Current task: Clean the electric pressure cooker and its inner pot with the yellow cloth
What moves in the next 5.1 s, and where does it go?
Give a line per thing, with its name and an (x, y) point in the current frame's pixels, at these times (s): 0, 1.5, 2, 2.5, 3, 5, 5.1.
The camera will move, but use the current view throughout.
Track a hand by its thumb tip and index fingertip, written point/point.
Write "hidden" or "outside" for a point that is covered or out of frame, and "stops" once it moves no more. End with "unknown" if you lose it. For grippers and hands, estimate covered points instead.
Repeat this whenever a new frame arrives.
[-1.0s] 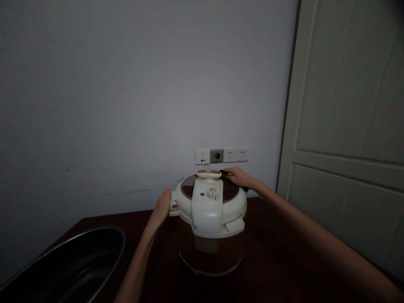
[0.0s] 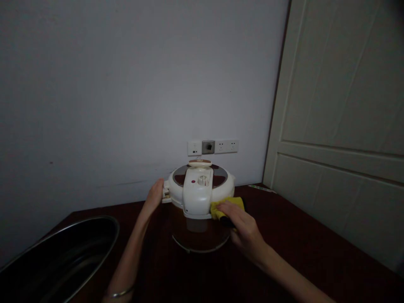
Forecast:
yellow and black cloth: (227, 209) (254, 192) (231, 185) (218, 209) (197, 246) (176, 192) (175, 201)
right hand: (235, 225)/(217, 209) (254, 196)/(245, 184) (235, 196)/(218, 186) (216, 226)/(196, 219) (212, 252)/(188, 240) (248, 181)/(240, 175) (248, 186)/(239, 179)

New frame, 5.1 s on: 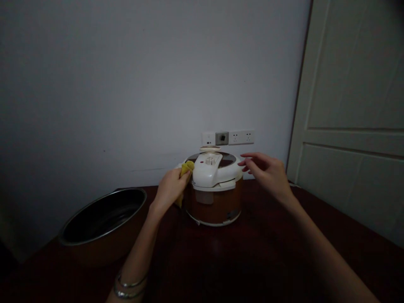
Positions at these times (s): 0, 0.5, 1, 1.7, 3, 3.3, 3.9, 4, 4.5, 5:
yellow and black cloth: (185, 174) (189, 210) (246, 232) (248, 178) (246, 189) (243, 190) (240, 187) (240, 190) (235, 195) (234, 201)
left hand: (191, 172)/(188, 180) (198, 190)/(202, 191) (184, 172)/(189, 170) (185, 171)/(175, 162) stops
right hand: (246, 160)/(240, 157) (206, 215)/(209, 180) (252, 221)/(249, 221) (246, 179)/(242, 179) (245, 183)/(237, 183) (247, 177)/(235, 178) (241, 183)/(239, 176) (240, 187)/(240, 179) (235, 197)/(238, 183) (226, 213)/(231, 194)

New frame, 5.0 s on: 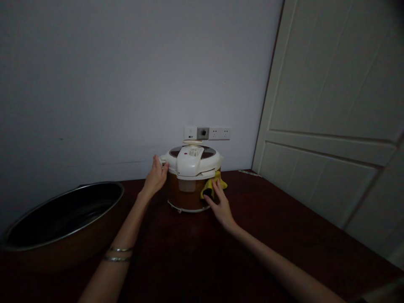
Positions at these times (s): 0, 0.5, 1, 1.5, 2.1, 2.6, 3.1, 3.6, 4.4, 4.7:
yellow and black cloth: (213, 189) (204, 192) (200, 205) (204, 204) (195, 208) (195, 208) (188, 210) (201, 220) (211, 224) (203, 224)
left hand: (167, 164)/(157, 155) (168, 165)/(157, 155) (168, 165)/(158, 156) (168, 165)/(158, 156) (168, 165)/(158, 155) (168, 165)/(158, 156) (165, 164)/(158, 155) (155, 160)/(152, 151) (212, 235)/(209, 225) (220, 244)/(209, 227)
right hand: (205, 199)/(210, 183) (207, 211)/(197, 196) (200, 216)/(194, 214) (203, 217)/(195, 218) (196, 220)/(189, 220) (195, 217)/(188, 216) (184, 221)/(183, 220) (200, 233)/(192, 232) (226, 200)/(222, 195) (227, 200)/(225, 196)

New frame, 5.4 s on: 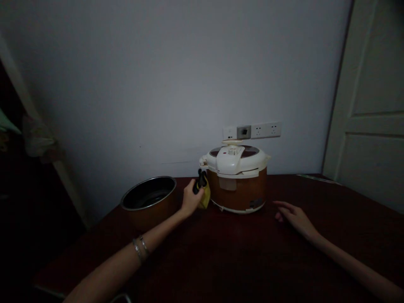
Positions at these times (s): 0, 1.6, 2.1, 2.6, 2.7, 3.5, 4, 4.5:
yellow and black cloth: (203, 189) hidden hidden hidden (217, 197) (234, 207) (237, 206) (230, 194)

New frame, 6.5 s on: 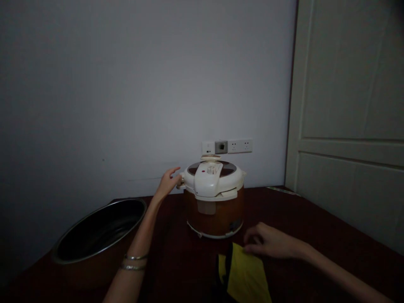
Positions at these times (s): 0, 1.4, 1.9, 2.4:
left hand: (179, 175)/(180, 168) (209, 156)/(208, 160) unknown
right hand: (248, 251)/(248, 251) (224, 192)/(223, 209) stops

